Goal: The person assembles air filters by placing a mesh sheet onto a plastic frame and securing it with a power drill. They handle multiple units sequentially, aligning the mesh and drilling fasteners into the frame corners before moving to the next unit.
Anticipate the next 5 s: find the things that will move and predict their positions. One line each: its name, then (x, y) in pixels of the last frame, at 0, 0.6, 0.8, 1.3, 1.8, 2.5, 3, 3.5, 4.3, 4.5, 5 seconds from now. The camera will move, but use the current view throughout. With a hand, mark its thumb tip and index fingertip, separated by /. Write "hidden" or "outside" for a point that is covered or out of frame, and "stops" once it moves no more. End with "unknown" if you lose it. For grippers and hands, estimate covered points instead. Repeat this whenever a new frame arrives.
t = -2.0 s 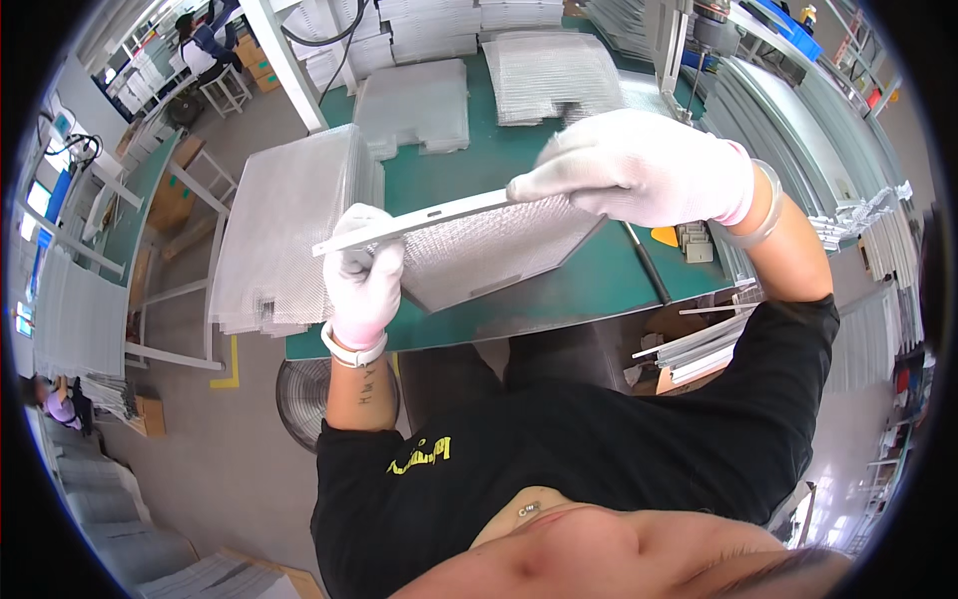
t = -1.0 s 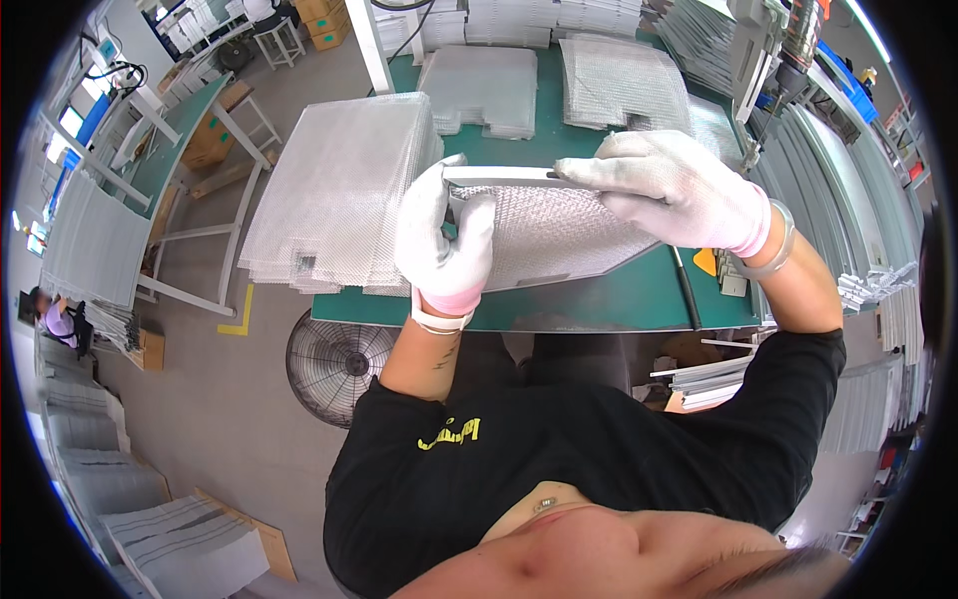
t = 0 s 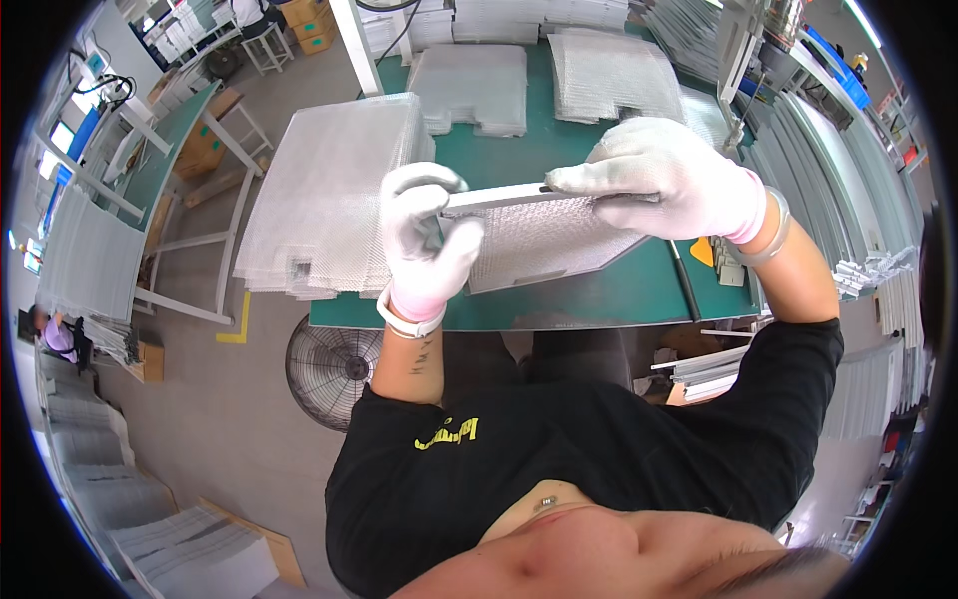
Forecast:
metal-framed mesh filter: (542, 235) (558, 196) (677, 198) (618, 221) (622, 226) (621, 231) (596, 212) (586, 202) (586, 191) (583, 191) (576, 187)
black-handled mallet: (680, 270) (666, 248) (666, 252) (751, 324) (728, 348) (795, 324) (734, 308) (716, 274) stops
orange power drill with gray screw feeder: (771, 42) (771, 42) (771, 42) hidden hidden hidden hidden (800, 155) (815, 160) (795, 154) (778, 159)
left hand: (478, 212)/(443, 188) (439, 155)/(418, 119) (641, 171)/(681, 149) (709, 256)/(716, 242) (709, 264)/(709, 249) (716, 266)/(710, 250) (684, 248)/(680, 227) (700, 244)/(684, 234) (707, 232)/(710, 221) (701, 233)/(704, 218) (698, 239)/(707, 225)
right hand: (612, 205)/(557, 178) (678, 266)/(688, 251) (675, 275)/(681, 259) (756, 326)/(746, 315) (730, 356)/(715, 340) (797, 364)/(811, 318) (729, 336)/(734, 299) (785, 12)/outside (828, 53)/(819, 53) (802, 71)/(786, 71) (784, 95)/(770, 85)

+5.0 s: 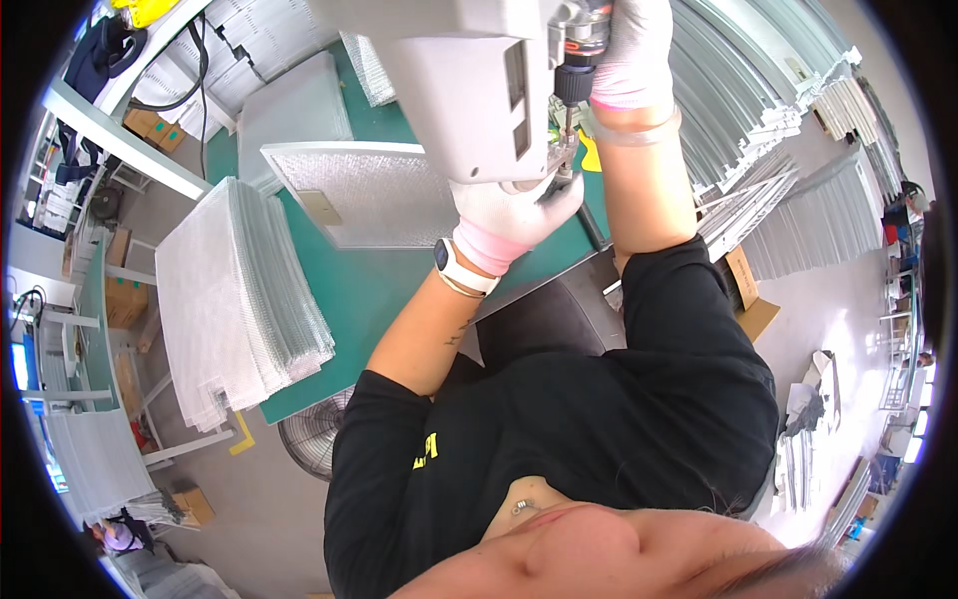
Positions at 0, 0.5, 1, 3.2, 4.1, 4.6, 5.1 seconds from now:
metal-framed mesh filter: (392, 195) (396, 195) (395, 196) (435, 292) (530, 349) (547, 348) hidden
orange power drill with gray screw feeder: (561, 52) (598, 26) (589, 31) hidden (540, 159) (451, 230) (477, 199)
left hand: (565, 172)/(567, 153) (572, 176)/(577, 152) (568, 172)/(570, 156) (446, 404)/(447, 391) (497, 355)/(479, 345) (500, 354)/(501, 332) (517, 363)/(530, 332)

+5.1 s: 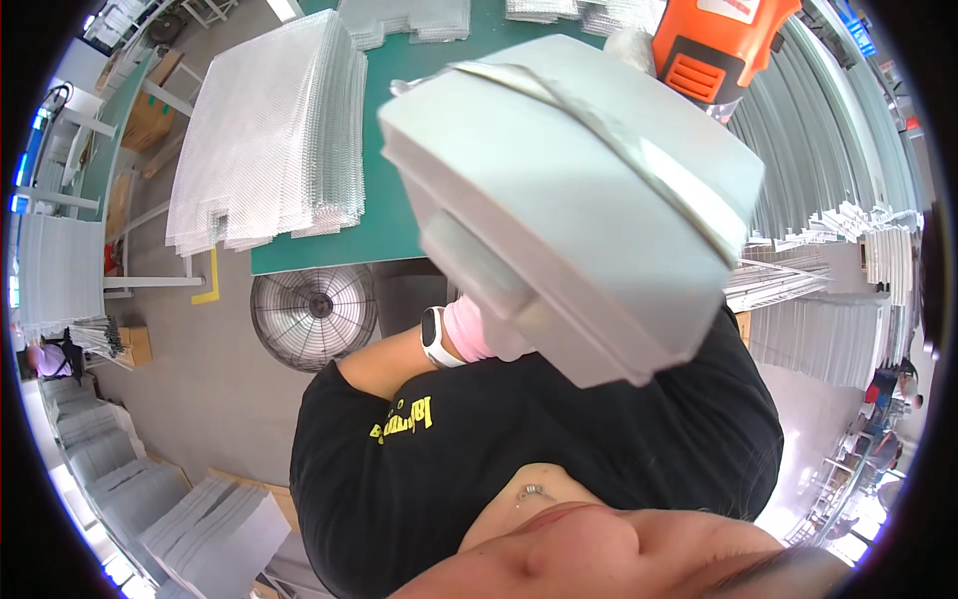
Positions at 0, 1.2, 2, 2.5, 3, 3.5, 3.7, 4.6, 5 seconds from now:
metal-framed mesh filter: hidden (506, 199) (509, 200) (502, 200) (503, 204) (508, 198) (505, 193) hidden (858, 116)
black-handled mallet: (681, 203) (681, 203) (600, 125) (465, 137) (466, 137) (648, 137) (649, 162) (658, 163) (658, 163)
orange power drill with gray screw feeder: (674, 105) (837, 30) stops
left hand: (541, 307)/(567, 282) (486, 152)/(478, 117) (430, 290)/(445, 283) (444, 294)/(469, 293) (451, 330)/(466, 295) (450, 297)/(456, 288) (440, 296)/(446, 289) (387, 280)/(399, 252) unknown
right hand: (705, 143)/(587, 67) (831, 67)/(863, 59) (613, 172)/(610, 138) (503, 166)/(479, 126) (493, 161)/(473, 126) (655, 185)/(655, 144) (656, 198)/(668, 165) (905, 260)/(909, 251) (873, 147)/(886, 138)

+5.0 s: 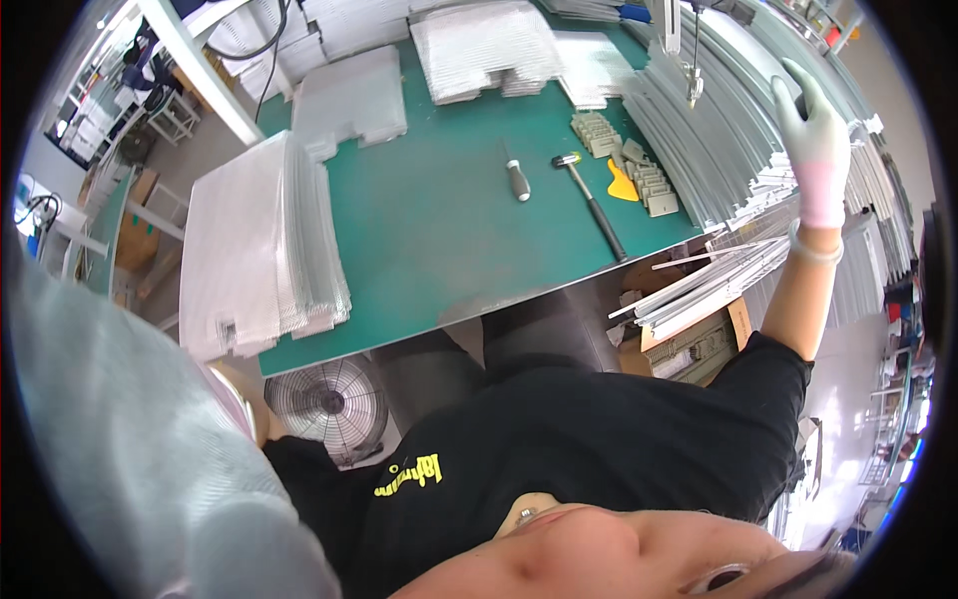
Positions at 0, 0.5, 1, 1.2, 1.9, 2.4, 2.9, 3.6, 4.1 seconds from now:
notched mesh sheet: (239, 243) (239, 243) (239, 243) (239, 243) (239, 243) (239, 243) (239, 243) (171, 219) (423, 250)
left hand: (166, 347)/(60, 182) (558, 136)/(530, 47) (565, 162)/(547, 90) (557, 165)/(539, 96) (557, 156)/(535, 87) (529, 132)/(500, 37) (285, 311)/(235, 292) (143, 323)/(131, 304) (488, 357)/(449, 327)
right hand: (779, 88)/(790, 70) (616, 263)/(580, 227) (438, 440)/(424, 382) (470, 408)/(460, 353) (544, 338)/(545, 289) (441, 259)/(452, 250) (488, 285)/(481, 277) (515, 295)/(506, 283) (513, 240)/(504, 207)

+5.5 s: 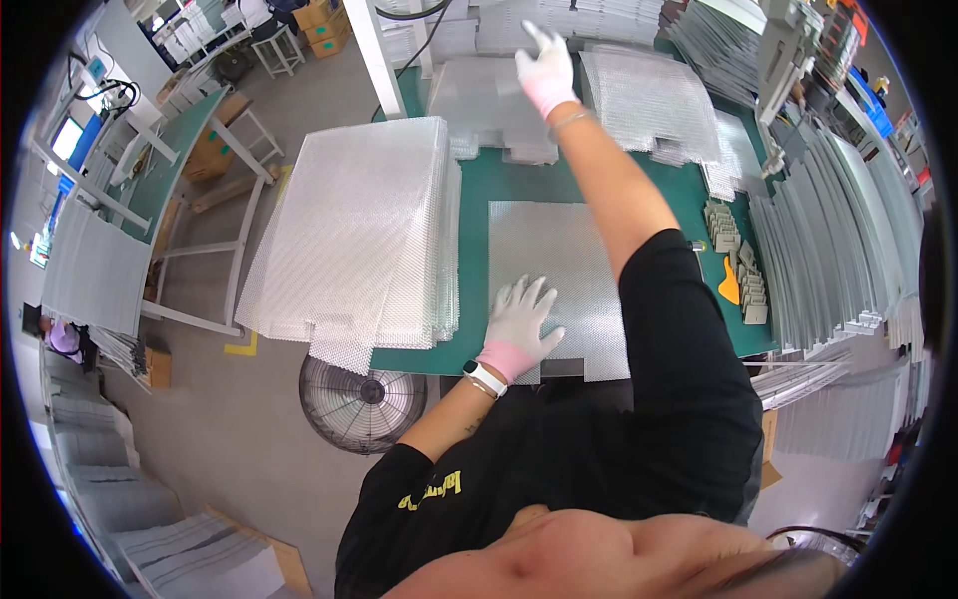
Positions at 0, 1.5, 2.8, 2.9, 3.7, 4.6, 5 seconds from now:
notched mesh sheet: (566, 285) (545, 276) hidden hidden hidden hidden hidden
notched mesh sheet: (491, 93) (548, 268) (556, 273) (556, 273) (556, 273) hidden hidden
notched coarse mesh sheet: (651, 100) (651, 100) (660, 102) (657, 96) (644, 158) (556, 269) (556, 270)
left hand: (557, 328)/(547, 289) (503, 311)/(477, 273) (501, 324)/(486, 291) (502, 327)/(488, 294) (494, 316)/(488, 278) (509, 334)/(475, 298) (506, 334)/(471, 297)
right hand: (515, 57)/(520, 27) (604, 319)/(607, 299) (690, 78)/(699, 51) (706, 81)/(714, 52) (714, 195)/(723, 166) (614, 319)/(619, 291) (614, 316)/(618, 295)

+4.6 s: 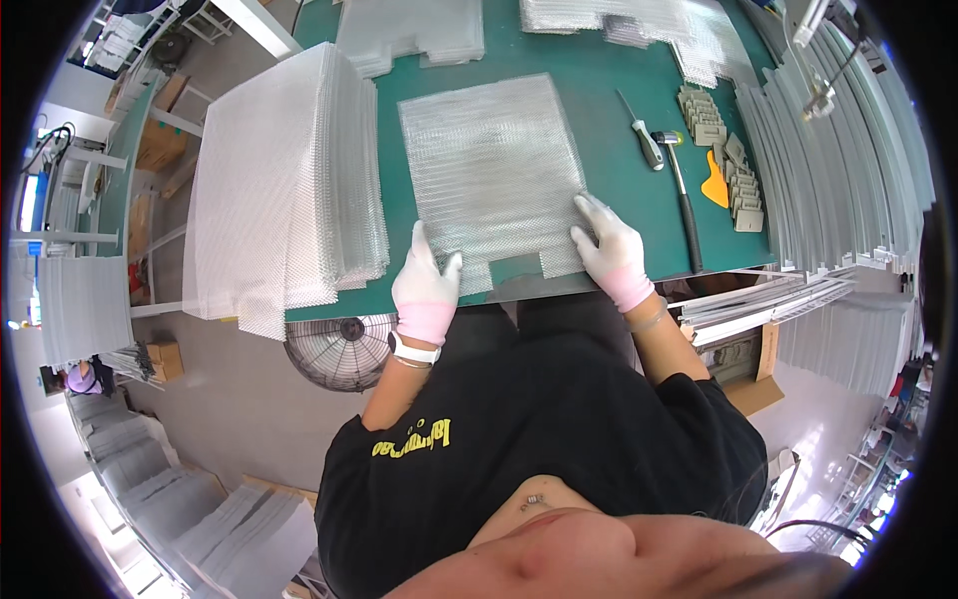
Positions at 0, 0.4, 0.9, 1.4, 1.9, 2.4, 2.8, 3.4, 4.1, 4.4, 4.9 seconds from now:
notched mesh sheet: (412, 27) (412, 27) (412, 27) (371, 7) (370, 9) (370, 9) (378, 1) (491, 171) (497, 177) stops
left hand: (457, 255)/(414, 221) (454, 256)/(410, 220) (458, 256)/(454, 232) (460, 253)/(454, 230) (461, 252)/(456, 229) (466, 251)/(459, 227) (464, 252)/(457, 228) (394, 280)/(415, 228) (454, 248)/(416, 214) stops
right hand: (578, 230)/(581, 197) (577, 227)/(580, 201) (448, 38)/(459, 26) (434, 19)/outside outside outside outside (605, 220)/(619, 159) (579, 245)/(585, 213) stops

